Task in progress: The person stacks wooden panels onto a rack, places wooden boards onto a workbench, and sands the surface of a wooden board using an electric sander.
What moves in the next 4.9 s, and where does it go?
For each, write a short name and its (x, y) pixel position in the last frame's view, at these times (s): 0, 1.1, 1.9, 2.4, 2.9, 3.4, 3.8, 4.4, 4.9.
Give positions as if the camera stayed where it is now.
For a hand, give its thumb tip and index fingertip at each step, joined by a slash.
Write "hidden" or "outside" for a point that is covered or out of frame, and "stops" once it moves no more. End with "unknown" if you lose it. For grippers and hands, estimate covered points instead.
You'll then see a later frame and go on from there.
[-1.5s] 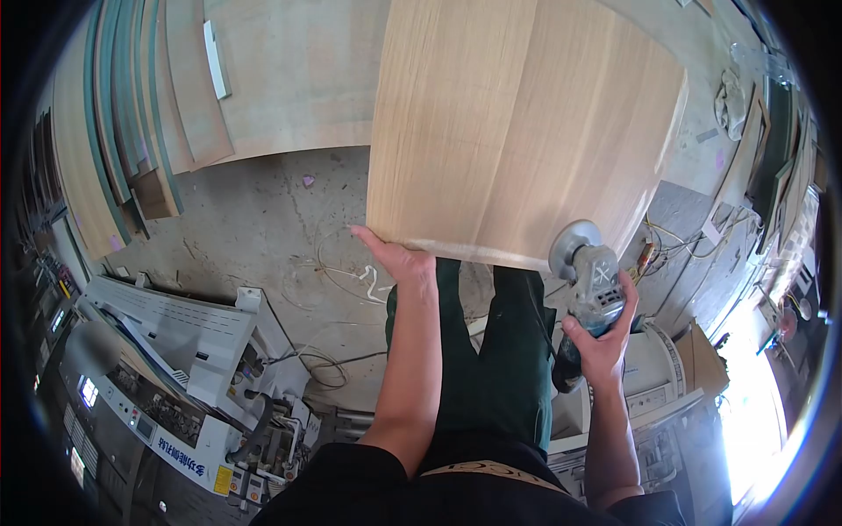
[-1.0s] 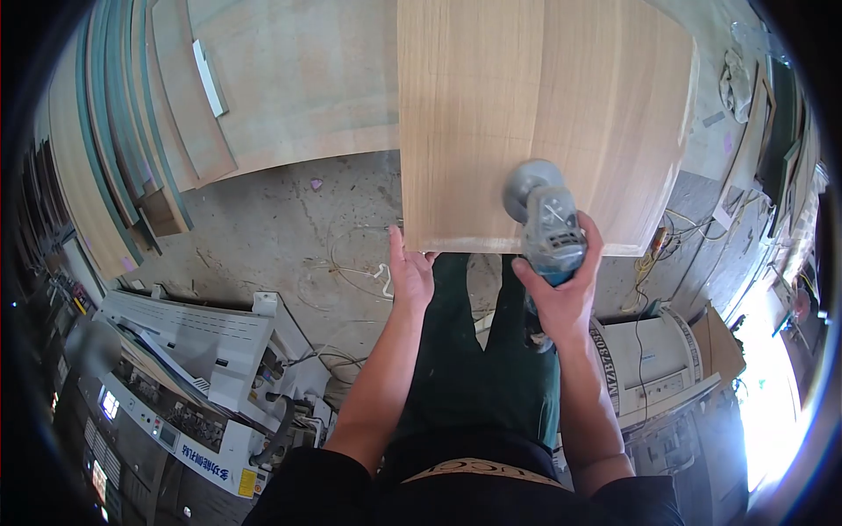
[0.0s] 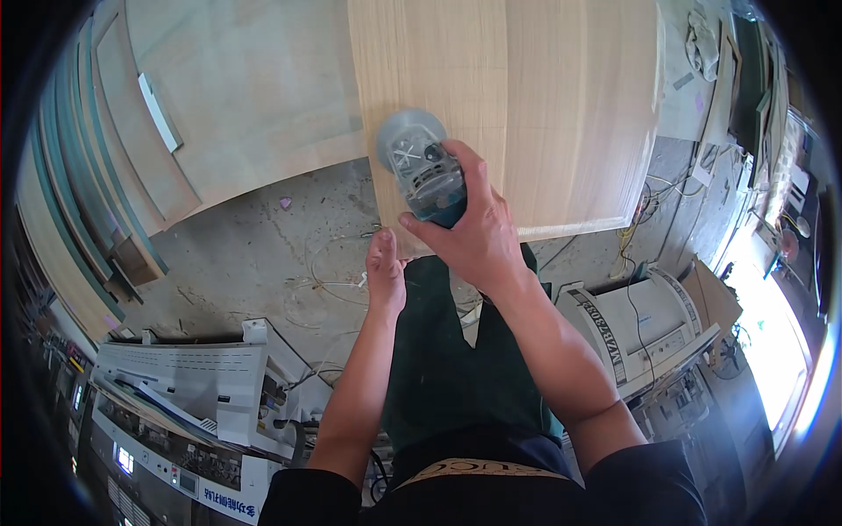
light wooden board: (508, 72) (491, 80) (489, 77) (498, 83) (508, 82) (508, 78) (511, 76) (510, 84) (490, 83)
gray and teal electric sander: (429, 180) (583, 175) (649, 190) (562, 180) (610, 187) (433, 183) (423, 149) (543, 142) (639, 154)
left hand: (384, 233)/(398, 222) (379, 233)/(386, 217) (379, 234)/(379, 213) (381, 233)/(383, 215) (380, 234)/(385, 216) (382, 232)/(394, 225) (384, 231)/(396, 235) (381, 234)/(394, 226) (378, 235)/(381, 216)
right hand: (414, 221)/(453, 145) (561, 199)/(602, 154) (636, 192)/(666, 169) (550, 211)/(585, 157) (587, 199)/(626, 163) (431, 224)/(463, 148) (410, 191)/(450, 113) (521, 169)/(568, 114) (624, 163)/(654, 134)

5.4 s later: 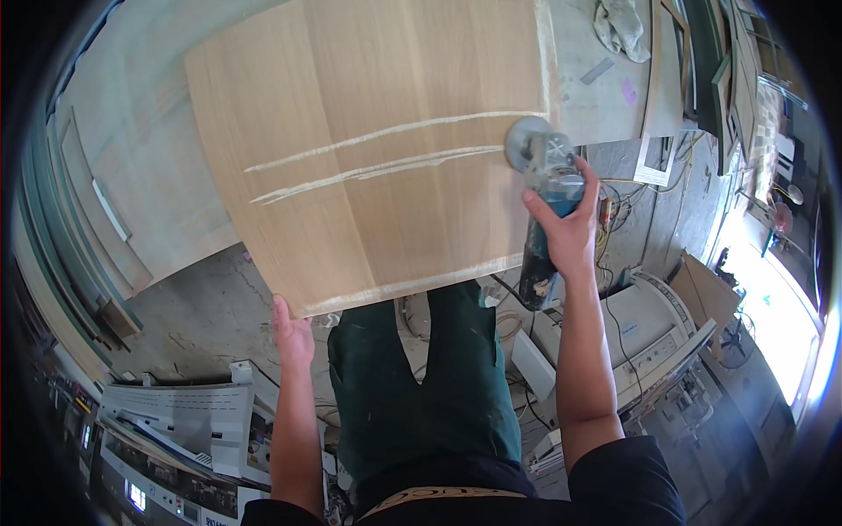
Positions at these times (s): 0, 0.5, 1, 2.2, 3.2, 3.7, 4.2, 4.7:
light wooden board: (368, 134) (391, 130) (395, 128) (385, 134) (357, 162) (238, 267) (288, 105) (383, 107)
gray and teal electric sander: (550, 192) (361, 217) (281, 236) (590, 216) (618, 254) (622, 245) (586, 278) (532, 332)
left hand: (272, 300)/(283, 279) (278, 298)/(292, 283) (274, 297)/(291, 289) (275, 298)/(276, 290) (366, 332)/(378, 292) (169, 446)/(182, 409) (123, 23)/(113, 66) outside
right hand: (528, 197)/(575, 160) (345, 252)/(383, 181) (281, 273)/(295, 200) (574, 227)/(609, 187) (615, 266)/(650, 202) (620, 248)/(642, 206) (581, 285)/(612, 248) (519, 345)/(561, 308)

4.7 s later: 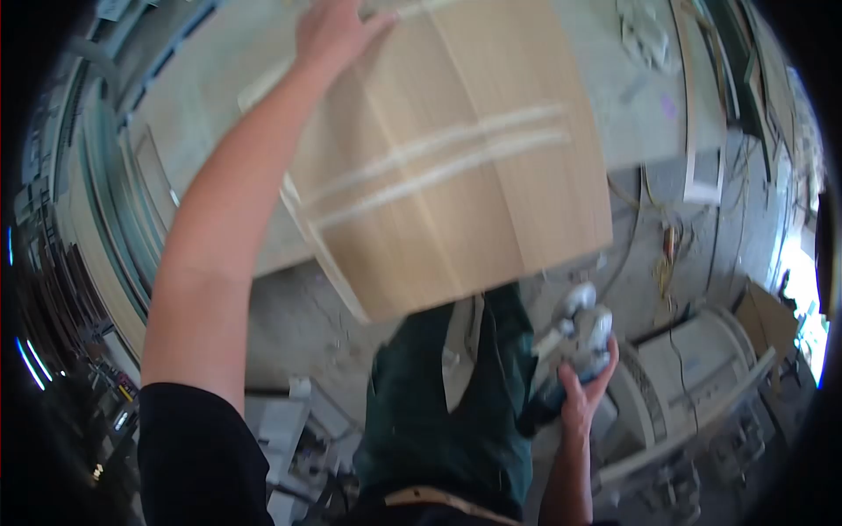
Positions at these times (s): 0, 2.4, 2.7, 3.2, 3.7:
light wooden board: (441, 142) (431, 196) stops
gray and teal electric sander: (579, 355) (426, 349) (512, 336) (595, 313) (606, 304)
right hand: (564, 367)/(609, 332) (424, 369)/(457, 333) (490, 351)/(536, 316) (575, 316)/(618, 290) (586, 314)/(626, 282)

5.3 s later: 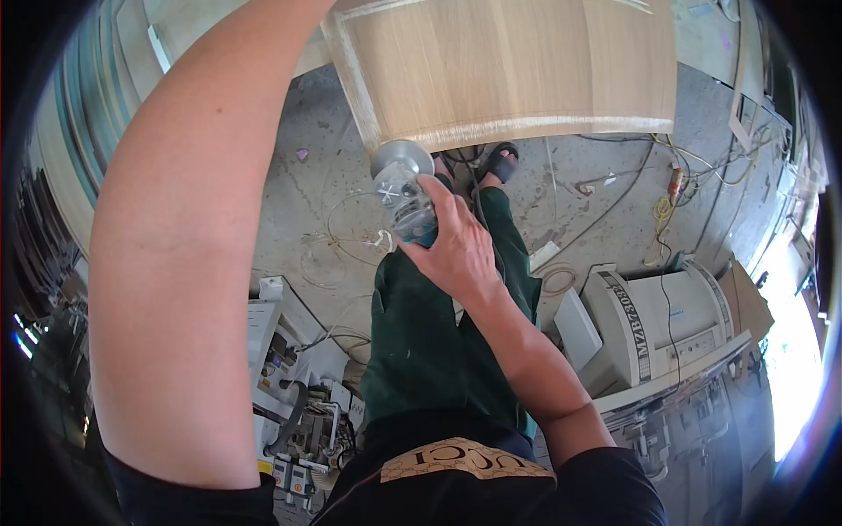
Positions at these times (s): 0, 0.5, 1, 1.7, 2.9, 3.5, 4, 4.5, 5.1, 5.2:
light wooden board: (500, 39) (500, 39) (500, 39) (485, 44) (507, 10) stops
gray and teal electric sander: hidden (614, 186) (656, 241) (691, 240) (550, 228) (451, 191) (566, 175) (472, 178) (508, 170) (519, 167)

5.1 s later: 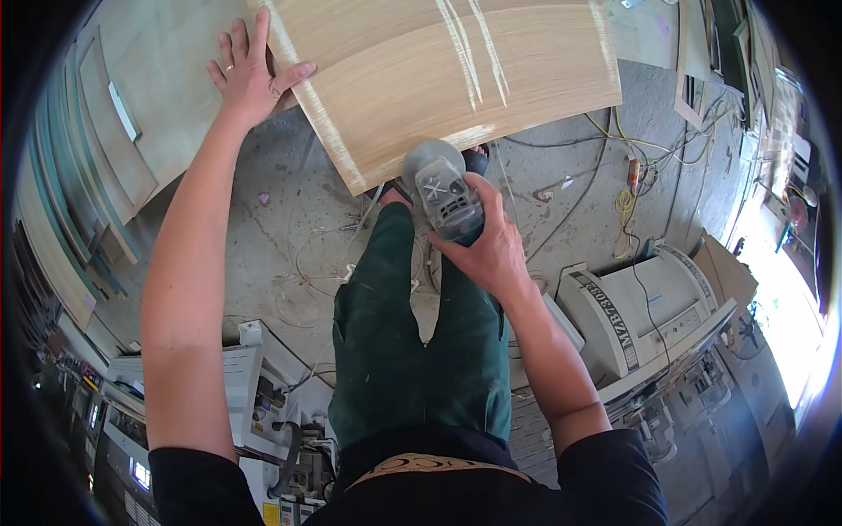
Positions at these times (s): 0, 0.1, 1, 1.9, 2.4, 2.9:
gray and teal electric sander: (447, 199) (458, 194) (497, 194) (574, 180) (592, 149) (590, 148)
right hand: (443, 235)/(481, 174) (445, 233)/(483, 172) (472, 223)/(518, 174) (557, 207)/(594, 157) (579, 184)/(606, 136) (583, 178)/(612, 132)

